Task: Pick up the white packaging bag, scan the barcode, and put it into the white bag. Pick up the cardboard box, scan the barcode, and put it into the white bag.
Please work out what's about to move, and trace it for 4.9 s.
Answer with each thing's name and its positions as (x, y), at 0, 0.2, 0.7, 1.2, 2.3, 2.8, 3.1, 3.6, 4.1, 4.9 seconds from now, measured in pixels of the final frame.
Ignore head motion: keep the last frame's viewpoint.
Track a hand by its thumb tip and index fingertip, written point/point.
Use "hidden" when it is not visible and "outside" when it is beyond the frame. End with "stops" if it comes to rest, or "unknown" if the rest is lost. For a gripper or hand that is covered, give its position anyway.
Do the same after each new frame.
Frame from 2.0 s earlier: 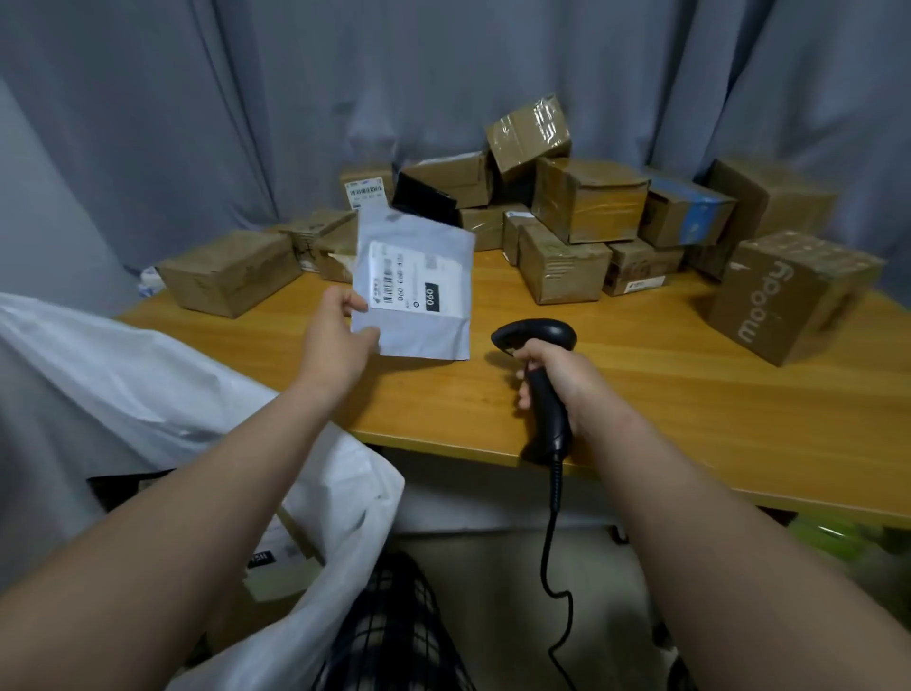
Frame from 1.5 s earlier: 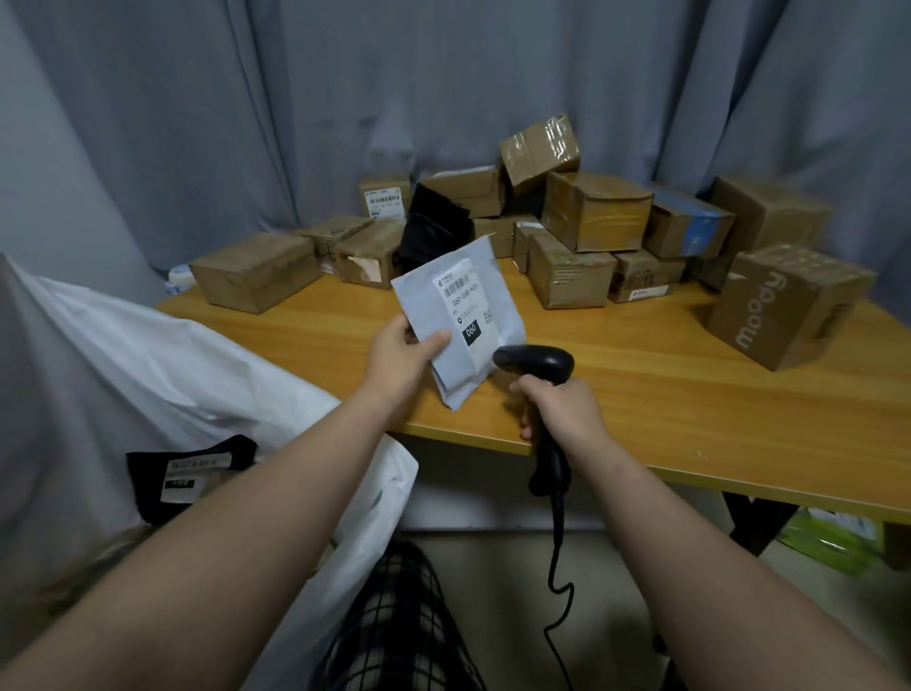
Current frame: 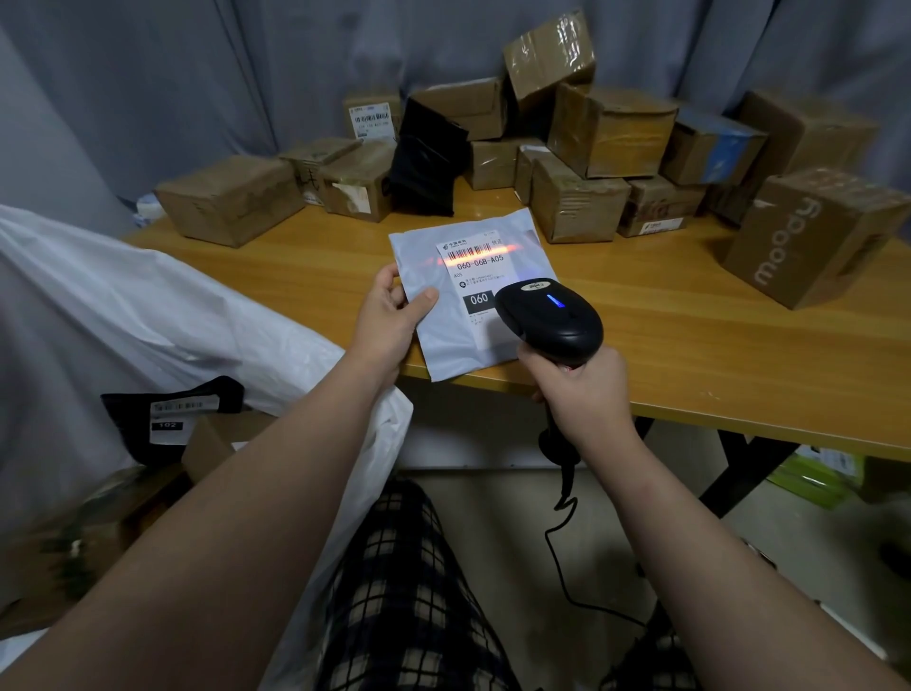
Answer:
black handheld barcode scanner: (552, 335) (553, 335) (475, 318) (209, 386) (331, 216) (387, 229) (555, 266) (671, 308) (696, 295) (627, 285)
white plastic mailer: (470, 292) (470, 294) (383, 284) (76, 375) (59, 486) stops
flat cardboard box labeled 122: (231, 199) (231, 199) (231, 199) (231, 199) (231, 185) (305, 227) (437, 274) (501, 316) (537, 240) (512, 257)
left hand: (437, 289)/(417, 261) (438, 288)/(417, 261) (349, 293)/(323, 263) (63, 442)/(52, 408) (256, 211)/(233, 175) (319, 255)/(310, 210) (419, 309)/(429, 251) (492, 379)/(529, 289) (502, 261)/(451, 209) (552, 294)/(435, 188)
right hand: (519, 343)/(532, 363) (521, 345)/(533, 363) (437, 337)/(459, 364) (183, 415)/(218, 430) (305, 207)/(305, 222) (359, 219)/(358, 234) (521, 258)/(530, 255) (622, 297)/(605, 290) (641, 284)/(653, 267) (556, 312)/(594, 260)

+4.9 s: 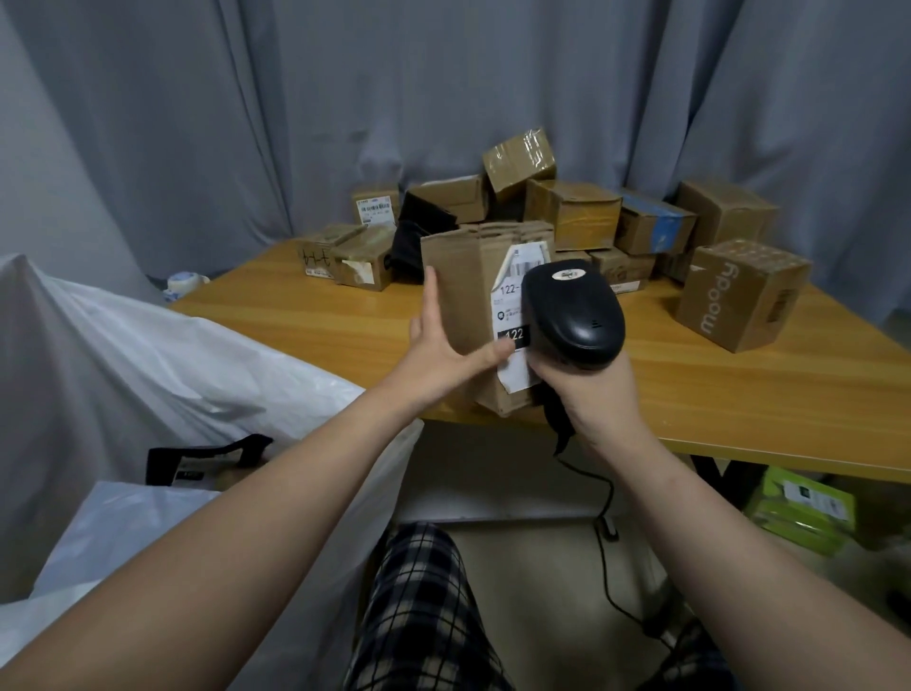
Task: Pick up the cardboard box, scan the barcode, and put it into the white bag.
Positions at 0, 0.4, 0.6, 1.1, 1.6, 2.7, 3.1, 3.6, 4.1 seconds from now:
black handheld barcode scanner: (572, 328) (597, 342) (605, 336) (585, 363) (600, 379) (529, 338) (253, 382) (294, 433) (556, 337)
flat cardboard box labeled 122: (487, 311) (510, 324) (524, 320) (529, 304) (542, 305) (449, 322) (146, 413) (202, 537) (165, 515)
left hand: (518, 336)/(429, 263) (530, 355)/(484, 238) (515, 335)/(515, 260) (510, 282)/(513, 253) (526, 270)/(531, 243) (401, 257)/(408, 249) (61, 337)/(91, 327) (233, 473)/(207, 488) (452, 342)/(448, 332)
right hand: (523, 350)/(545, 311) (553, 360)/(566, 331) (562, 348)/(574, 328) (549, 378)/(566, 354) (564, 395)/(587, 369) (486, 362)/(512, 315) (219, 412)/(216, 385) (260, 458)/(274, 432) (526, 329)/(536, 323)

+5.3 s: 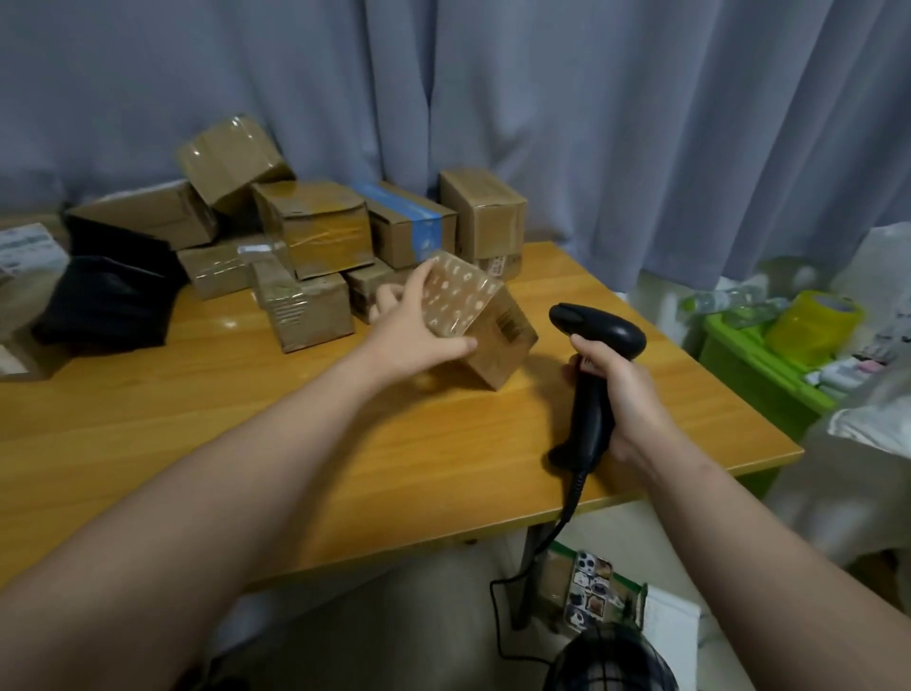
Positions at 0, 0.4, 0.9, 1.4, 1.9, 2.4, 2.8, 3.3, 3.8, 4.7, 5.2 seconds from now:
black handheld barcode scanner: (595, 356) (450, 400) (351, 447) (323, 412) (311, 455) (301, 472) (291, 506) (309, 504) (204, 322) outside outside
cardboard box printed moody: (473, 319) (298, 440) (240, 460) (221, 470) (224, 479) (167, 471) (174, 463) (178, 467) (156, 435) outside outside
left hand: (475, 339)/(428, 254) (290, 515)/(215, 362) (150, 442)/(178, 427) (206, 422)/(169, 420) (193, 443)/(169, 415) (192, 475)/(98, 372) (190, 468)/(94, 367) (193, 472)/(97, 374) (171, 435)/(79, 351) outside outside
right hand: (567, 336)/(566, 355) (405, 391)/(414, 386) (300, 451)/(311, 432) (265, 420)/(290, 408) (259, 484)/(283, 445) (246, 509)/(287, 530) (256, 536)/(266, 577) (266, 545)/(300, 570) (137, 341)/(185, 369) outside outside

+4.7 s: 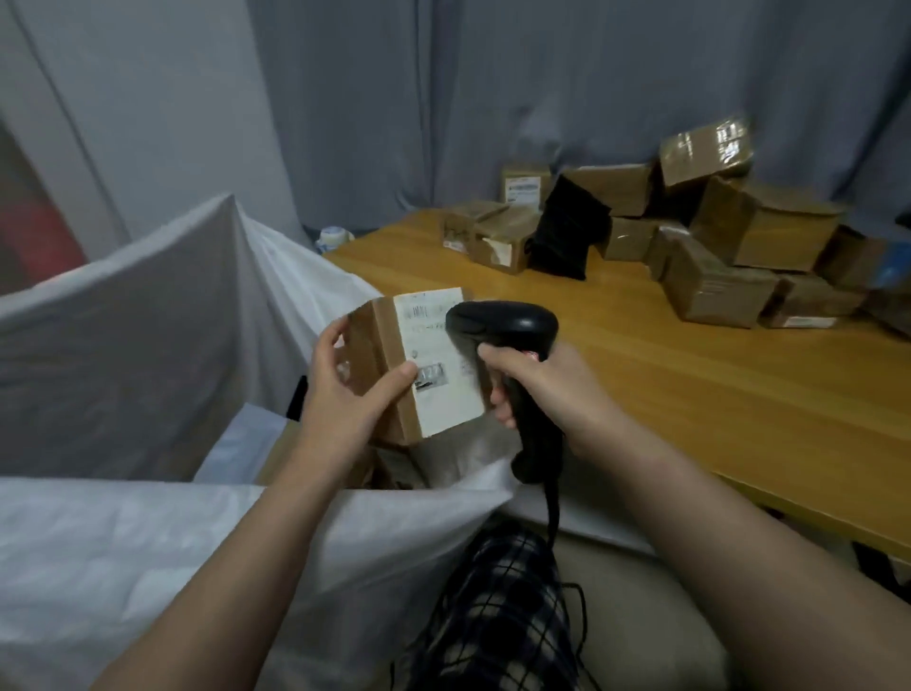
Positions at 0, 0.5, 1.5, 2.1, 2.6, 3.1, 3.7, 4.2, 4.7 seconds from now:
black handheld barcode scanner: (515, 349) (483, 394) (497, 349) (449, 399) (441, 391) (551, 369) (867, 332) (890, 198) (881, 193)
cardboard box printed moody: (417, 366) (332, 437) (335, 385) (323, 344) (265, 469) (283, 428) stops
yellow-taped cardboard box labeled 15H: (764, 224) (764, 224) (764, 224) (764, 224) (764, 224) (764, 224) (764, 224) (757, 231) (734, 239)
large white woven sack: (214, 442) (214, 442) (156, 478) (128, 485) (125, 480) (332, 373) stops
left hand: (412, 364)/(350, 316) (335, 431)/(282, 370) (320, 386)/(265, 344) (306, 382)/(250, 300) (257, 477)/(238, 401) (420, 354)/(409, 311) (702, 311)/(687, 273) (782, 219)/(770, 178) (798, 238)/(746, 173)
right hand: (477, 352)/(486, 379) (472, 423)/(483, 423) (445, 385)/(450, 374) (412, 447)/(420, 415) (410, 420)/(422, 394) (518, 368)/(524, 378) (841, 304)/(817, 326) (870, 173)/(850, 201) (868, 174)/(831, 191)

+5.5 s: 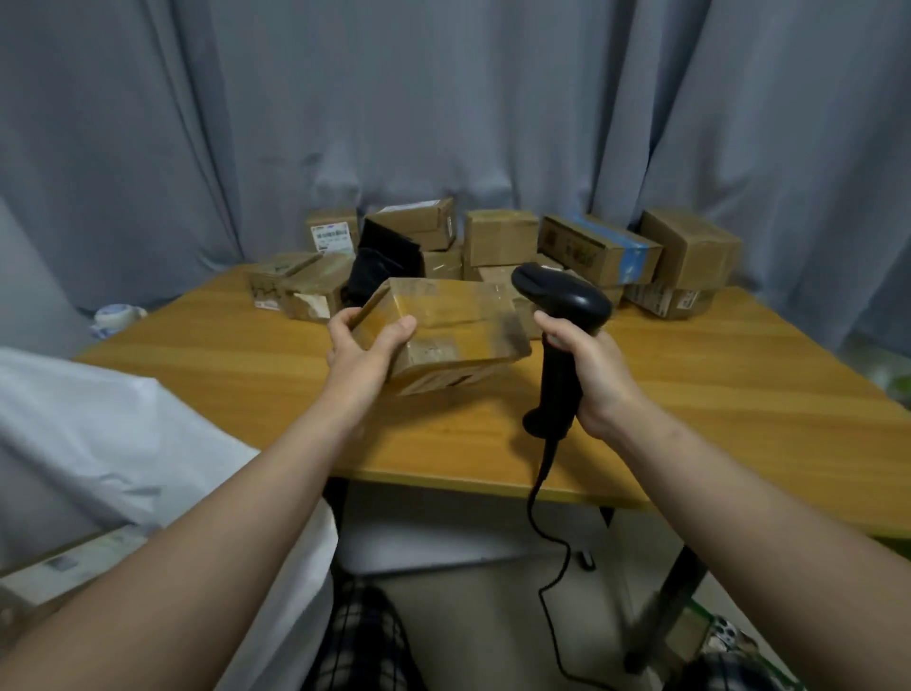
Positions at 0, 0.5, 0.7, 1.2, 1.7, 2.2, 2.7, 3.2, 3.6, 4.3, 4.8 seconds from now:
black handheld barcode scanner: (562, 325) (553, 363) (548, 384) (562, 396) (539, 411) (539, 416) (455, 408) (228, 495) (251, 517) (579, 392) (615, 367)
yellow-taped cardboard box labeled 15H: (441, 333) (434, 374) (428, 359) (443, 381) (437, 368) (435, 369) (346, 389) (37, 574) (140, 629) (112, 607) (112, 607)
left hand: (414, 312)/(366, 307) (365, 306)/(383, 330) (427, 339)/(350, 286) (469, 403)/(378, 320) (455, 395)/(371, 324) (461, 393)/(373, 324) (406, 428)/(284, 339) (96, 574)/outside (162, 590)/(113, 576) (467, 403)/(457, 376) (536, 321)/(521, 286)
right hand: (534, 314)/(536, 317) (522, 361)/(527, 357) (512, 368)/(512, 380) (532, 400)/(549, 441) (506, 432)/(525, 458) (509, 440)/(525, 468) (418, 440)/(427, 449) (199, 536)/(249, 550) (225, 551)/(262, 556) (556, 379)/(551, 398) (600, 357)/(591, 373)

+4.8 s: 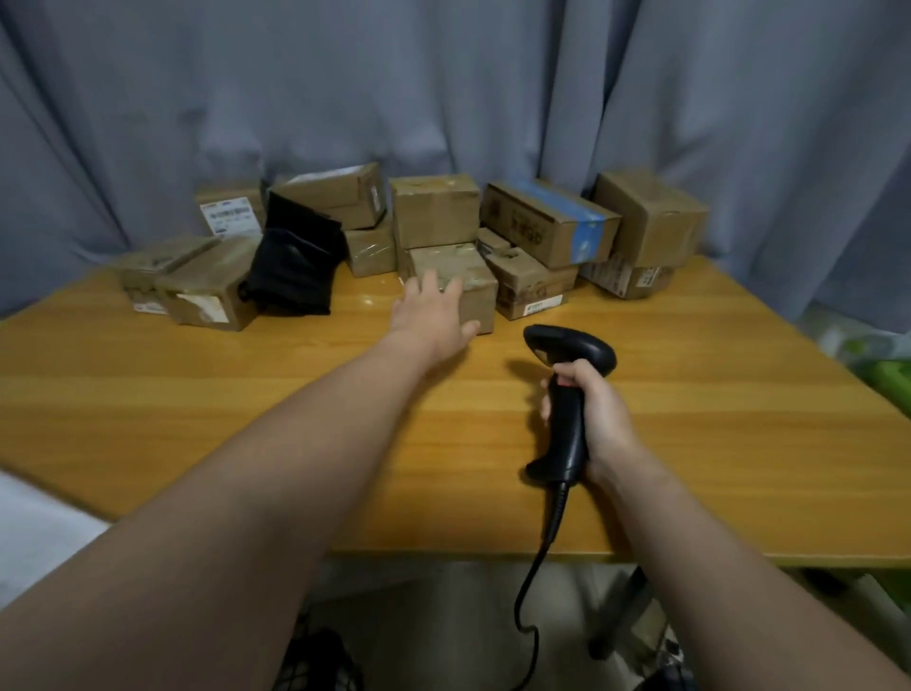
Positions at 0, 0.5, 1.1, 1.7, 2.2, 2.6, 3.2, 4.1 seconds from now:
black handheld barcode scanner: (568, 378) (557, 377) (569, 368) (551, 374) (566, 396) (539, 364) (461, 460) (451, 467)
cardboard box labeled 150: (455, 282) (458, 264) (449, 282) (437, 367) (447, 396) (429, 391) (380, 370) (362, 382)
left hand: (476, 317)/(457, 273) (513, 300)/(450, 271) (506, 281)/(459, 250) (368, 338)/(402, 355) (347, 371)/(369, 363) (394, 432)/(370, 361) (380, 446)/(291, 339) (374, 466)/(266, 356)
right hand: (550, 366)/(540, 386) (540, 360)/(529, 378) (549, 354)/(540, 371) (529, 356)/(522, 377) (507, 402)/(515, 392) (477, 384)/(504, 356) (427, 485)/(468, 529) (403, 502)/(427, 522)

